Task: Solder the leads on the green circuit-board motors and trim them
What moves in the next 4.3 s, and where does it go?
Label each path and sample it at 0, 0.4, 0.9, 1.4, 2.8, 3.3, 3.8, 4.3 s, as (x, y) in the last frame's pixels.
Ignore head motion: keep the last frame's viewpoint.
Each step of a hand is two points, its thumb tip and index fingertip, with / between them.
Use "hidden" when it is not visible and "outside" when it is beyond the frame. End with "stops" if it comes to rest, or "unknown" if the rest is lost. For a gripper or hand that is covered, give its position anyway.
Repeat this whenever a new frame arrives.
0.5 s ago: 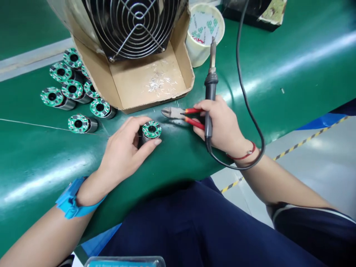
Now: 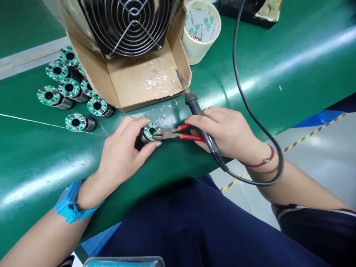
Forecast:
soldering iron: (201, 125) (198, 90) (223, 82) (234, 103) (181, 129) (175, 136) (192, 124) (165, 143)
red-handled cutters: (178, 133) (174, 95) (181, 102) stops
green circuit-board motor: (149, 133) (87, 105) hidden hidden hidden hidden hidden hidden
green circuit-board motor: (79, 123) (79, 123) (79, 123) (79, 127) (150, 154) (151, 156) (149, 147) (142, 133)
right hand: (191, 134)/(187, 123) (176, 112)/(182, 90) (207, 82)/(213, 50) (205, 101)/(218, 63) (153, 138)/(135, 111) (153, 140)/(129, 121) (159, 131)/(142, 97) (148, 141)/(135, 120)

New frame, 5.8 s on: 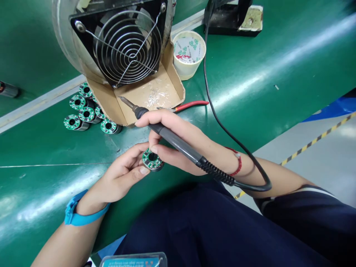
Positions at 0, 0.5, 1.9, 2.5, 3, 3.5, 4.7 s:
soldering iron: (174, 139) (166, 148) (158, 160) (207, 149) (220, 151) (221, 150) (218, 102)
thin solder wire: (53, 165) (53, 165) (53, 165) (53, 153) (73, 149) (78, 144) outside
green circuit-board motor: (153, 159) (150, 146) hidden (150, 139) stops
left hand: (153, 167)/(162, 149) (147, 158)/(141, 137) (86, 159)/(133, 122) (134, 148)/(137, 147) (135, 149)/(136, 149) (136, 146)/(138, 149) (149, 147)/(144, 127)
right hand: (151, 147)/(136, 127) (149, 153)/(143, 130) (140, 167)/(126, 155) (172, 149)/(165, 133) (183, 154)/(180, 142) (184, 152)/(182, 140) (199, 102)/(193, 83)

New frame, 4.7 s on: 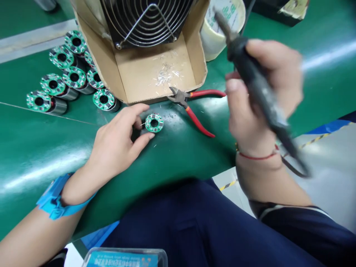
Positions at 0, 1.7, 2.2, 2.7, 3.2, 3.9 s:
soldering iron: (259, 88) (211, 94) (241, 87) (252, 109) (274, 156) (206, 134)
red-handled cutters: (191, 104) (183, 97) (188, 109) stops
green circuit-board motor: (153, 124) (3, 30) outside stops
green circuit-board motor: hidden hidden hidden (40, 99) (139, 134) (153, 149)
left hand: (150, 134)/(147, 109) outside outside (35, 107)/(20, 90) (147, 169)/(138, 129) (164, 168)/(173, 134)
right hand: (232, 84)/(231, 55) (185, 111)/(195, 88) (226, 72)/(228, 48) unknown

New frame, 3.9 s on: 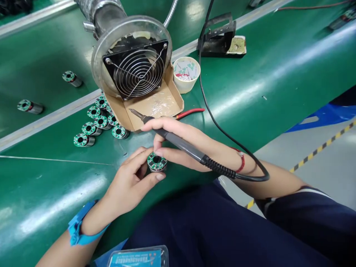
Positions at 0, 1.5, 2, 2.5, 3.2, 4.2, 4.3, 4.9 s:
soldering iron: (181, 144) (158, 156) (172, 155) (191, 155) (209, 137) (205, 111) (205, 109) (201, 126)
red-handled cutters: (185, 114) (185, 114) (185, 114) (185, 114) (185, 114) (185, 114) (185, 114) (180, 138)
thin solder wire: (58, 160) (58, 160) (58, 160) (63, 149) (69, 136) (84, 145) stops
green circuit-board motor: (157, 162) hidden hidden (155, 142) (155, 142) (154, 141) (154, 141) (153, 146)
green circuit-board motor: (71, 78) (55, 110) (85, 137) (78, 132) stops
left hand: (163, 171)/(165, 147) (64, 111)/(60, 106) (60, 142)/(67, 138) (115, 168)/(121, 158) (137, 149)/(141, 140) (152, 148)/(150, 131) (154, 147)/(151, 130) (158, 151)/(151, 139)
right hand: (156, 152)/(140, 131) (158, 146)/(145, 143) unknown

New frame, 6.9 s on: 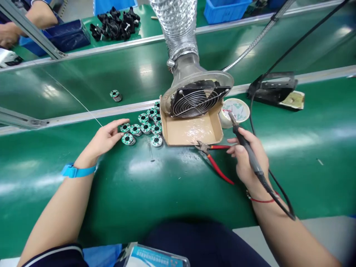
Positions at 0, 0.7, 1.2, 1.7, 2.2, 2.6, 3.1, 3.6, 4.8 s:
soldering iron: (250, 156) (257, 187) (249, 184) (222, 169) (215, 169) (197, 159) (245, 184) (258, 198) (250, 190)
thin solder wire: (75, 99) (75, 99) (75, 99) (75, 99) (75, 99) (75, 99) (143, 121) (138, 141) (41, 101)
green circuit-board motor: (125, 128) (132, 161) (185, 173) (191, 179) (190, 177) (185, 162) stops
left hand: (123, 134)/(127, 121) (134, 168)/(130, 156) (196, 188)/(189, 168) (198, 193)/(201, 170) (196, 188)/(202, 170) (178, 166)/(183, 153) (171, 160)/(178, 149) (173, 163)/(180, 148) (118, 105)/(114, 104)
right hand: (233, 146)/(236, 130) (229, 169)/(234, 157) (214, 176)/(216, 153) (200, 171)/(191, 146) (202, 167)/(193, 153) (186, 165)/(184, 147) (220, 175)/(222, 162) (215, 183)/(215, 174) (220, 177)/(221, 169)

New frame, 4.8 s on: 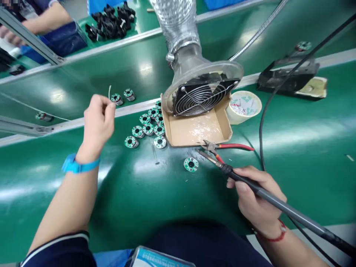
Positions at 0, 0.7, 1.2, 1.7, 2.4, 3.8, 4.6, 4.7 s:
soldering iron: (267, 196) (268, 197) (284, 209) (285, 213) (277, 207) (290, 195) (249, 162) (245, 167)
red-handled cutters: (220, 150) (220, 150) (220, 150) (220, 150) (220, 150) (220, 150) (218, 168) (215, 172)
thin solder wire: (39, 110) (80, 101) (80, 101) (122, 139) (134, 138) (142, 148) stops
green circuit-board motor: (116, 99) (114, 102) (126, 123) stops
green circuit-board motor: (129, 95) (119, 98) (136, 119) stops
left hand: (118, 108)/(114, 107) (125, 104)/(119, 96) (129, 132)/(130, 131) (176, 166)/(177, 168) (179, 166)/(178, 169) (186, 170)/(190, 153) (194, 176)/(189, 160) (194, 176)/(189, 161)
right hand: (231, 180)/(232, 172) (235, 180)/(235, 173) (238, 186)/(240, 177) (235, 194)/(236, 183) (227, 190)/(229, 179) (247, 172)/(247, 161) (233, 174)/(228, 160) (232, 178)/(226, 163)

